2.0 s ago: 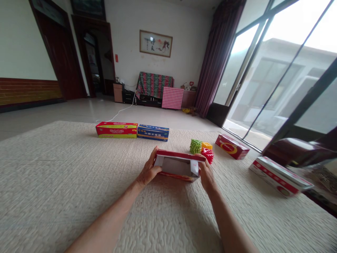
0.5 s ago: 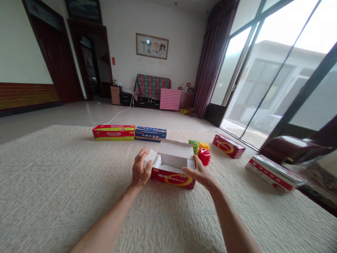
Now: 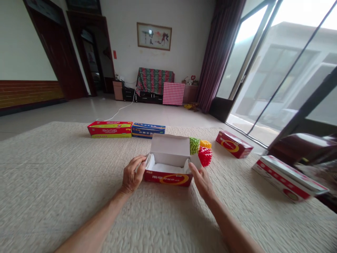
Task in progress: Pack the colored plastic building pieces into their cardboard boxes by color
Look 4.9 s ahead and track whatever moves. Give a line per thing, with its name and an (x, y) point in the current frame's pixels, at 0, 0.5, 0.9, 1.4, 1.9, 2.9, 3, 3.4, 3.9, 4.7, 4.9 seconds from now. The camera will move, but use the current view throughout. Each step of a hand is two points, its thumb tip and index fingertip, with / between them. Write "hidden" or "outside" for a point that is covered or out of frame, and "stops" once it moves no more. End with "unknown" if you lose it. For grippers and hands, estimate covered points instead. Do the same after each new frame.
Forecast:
red cardboard box with white-lined flip lid: (168, 167) (169, 167) (168, 168) (169, 167) (170, 169) (174, 169) (180, 171) (185, 174) (185, 174) (186, 172) (188, 171)
left hand: (143, 163)/(146, 159) (144, 163)/(148, 159) (142, 163)/(146, 159) (142, 164)/(146, 159) (144, 164)/(146, 161) (150, 168)/(150, 164) (154, 170)/(154, 165) (161, 173)/(159, 166) (162, 173)/(159, 166) (163, 175)/(158, 167) (166, 176)/(161, 167)

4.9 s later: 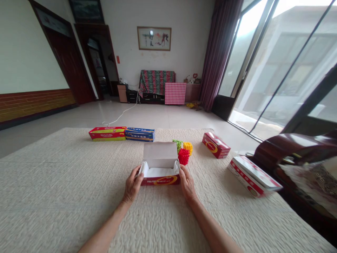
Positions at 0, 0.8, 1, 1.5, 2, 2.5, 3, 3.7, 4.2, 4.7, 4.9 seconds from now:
red cardboard box with white-lined flip lid: (161, 169) (161, 170) (157, 168) (158, 168) (158, 169) (158, 170) (158, 170) (159, 170) (159, 170) (155, 169) (154, 167)
left hand: (141, 173)/(141, 166) (147, 162)/(144, 161) (143, 162)/(142, 160) (143, 162)/(143, 159) (141, 162)/(142, 160) (140, 162)/(143, 161) (140, 162)/(142, 161) (141, 162)/(143, 161) (144, 163)/(146, 161) (141, 162)/(142, 161) (138, 160)/(140, 159)
right hand: (181, 170)/(176, 166) (182, 170)/(178, 166) (177, 173)/(174, 165) (178, 171)/(176, 166) (181, 170)/(176, 167) (189, 166)/(185, 163) (182, 154)/(182, 148) (179, 156)/(177, 149) (184, 153)/(180, 147) (176, 167)/(173, 160) (170, 174)/(173, 158)

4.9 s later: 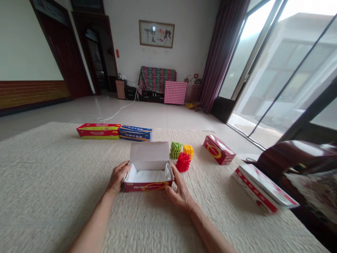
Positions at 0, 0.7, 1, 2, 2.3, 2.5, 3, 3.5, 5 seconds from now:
red cardboard box with white-lined flip lid: (148, 174) (150, 167) stops
right hand: (168, 184)/(172, 164) (166, 177)/(167, 169) (167, 177)/(167, 169) (173, 175)/(172, 169) (186, 163)/(186, 157) (179, 160)/(184, 151) (178, 158)/(180, 153) (181, 159)/(182, 152) (165, 156)/(168, 148)

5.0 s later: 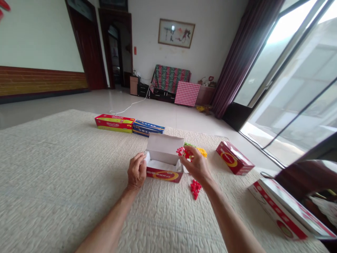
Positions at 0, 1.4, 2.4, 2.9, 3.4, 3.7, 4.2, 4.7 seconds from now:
red window-grid building piece: (183, 153) (155, 167) stops
red arch-opening building piece: hidden hidden hidden (197, 164) (182, 156) (171, 163) (169, 168) (169, 168)
right hand: (182, 156)/(184, 149) (159, 171)/(157, 168) (206, 167)/(201, 160) (201, 168)/(192, 161) (182, 162)/(180, 154) (171, 168)/(168, 160) (197, 160)/(193, 157) (200, 169)/(195, 163)

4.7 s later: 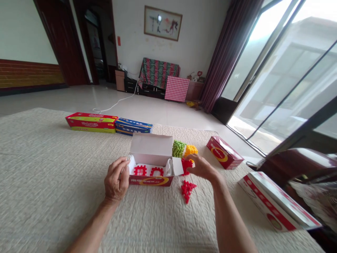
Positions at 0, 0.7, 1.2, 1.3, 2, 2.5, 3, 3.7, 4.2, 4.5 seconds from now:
red window-grid building piece: (187, 164) (190, 155) (145, 162) (140, 169) stops
red arch-opening building piece: hidden hidden hidden hidden hidden (188, 166) (161, 161) (157, 171) stops
right hand: (191, 168)/(185, 162) (189, 160)/(187, 155) (145, 169)/(141, 163) (144, 168)/(140, 161) (191, 170)/(185, 159) (190, 169)/(184, 164) (165, 167)/(160, 160) (181, 157)/(179, 155) (193, 161)/(189, 159) (190, 170)/(183, 162)

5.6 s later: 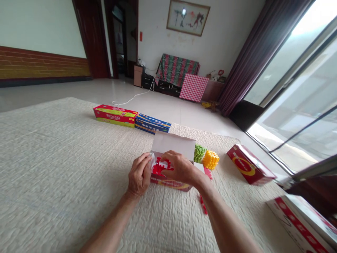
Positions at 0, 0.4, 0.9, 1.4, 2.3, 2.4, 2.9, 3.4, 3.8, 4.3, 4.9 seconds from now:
red solid square building piece: hidden hidden (208, 173) (208, 169) (175, 169) (177, 168) (176, 173) (177, 174) (177, 174) (177, 174) hidden
red solid square building piece: hidden hidden hidden hidden hidden hidden hidden (207, 175) (208, 174) (199, 154) (161, 166)
right hand: (165, 171)/(161, 164) (179, 163)/(174, 159) (211, 176)/(203, 169) (210, 173)/(206, 165) (177, 176)/(172, 166) (178, 174)/(174, 165) (182, 175)/(177, 166) (214, 164)/(210, 160) (208, 178)/(199, 169) (199, 162)/(196, 152) (165, 171)/(160, 164)

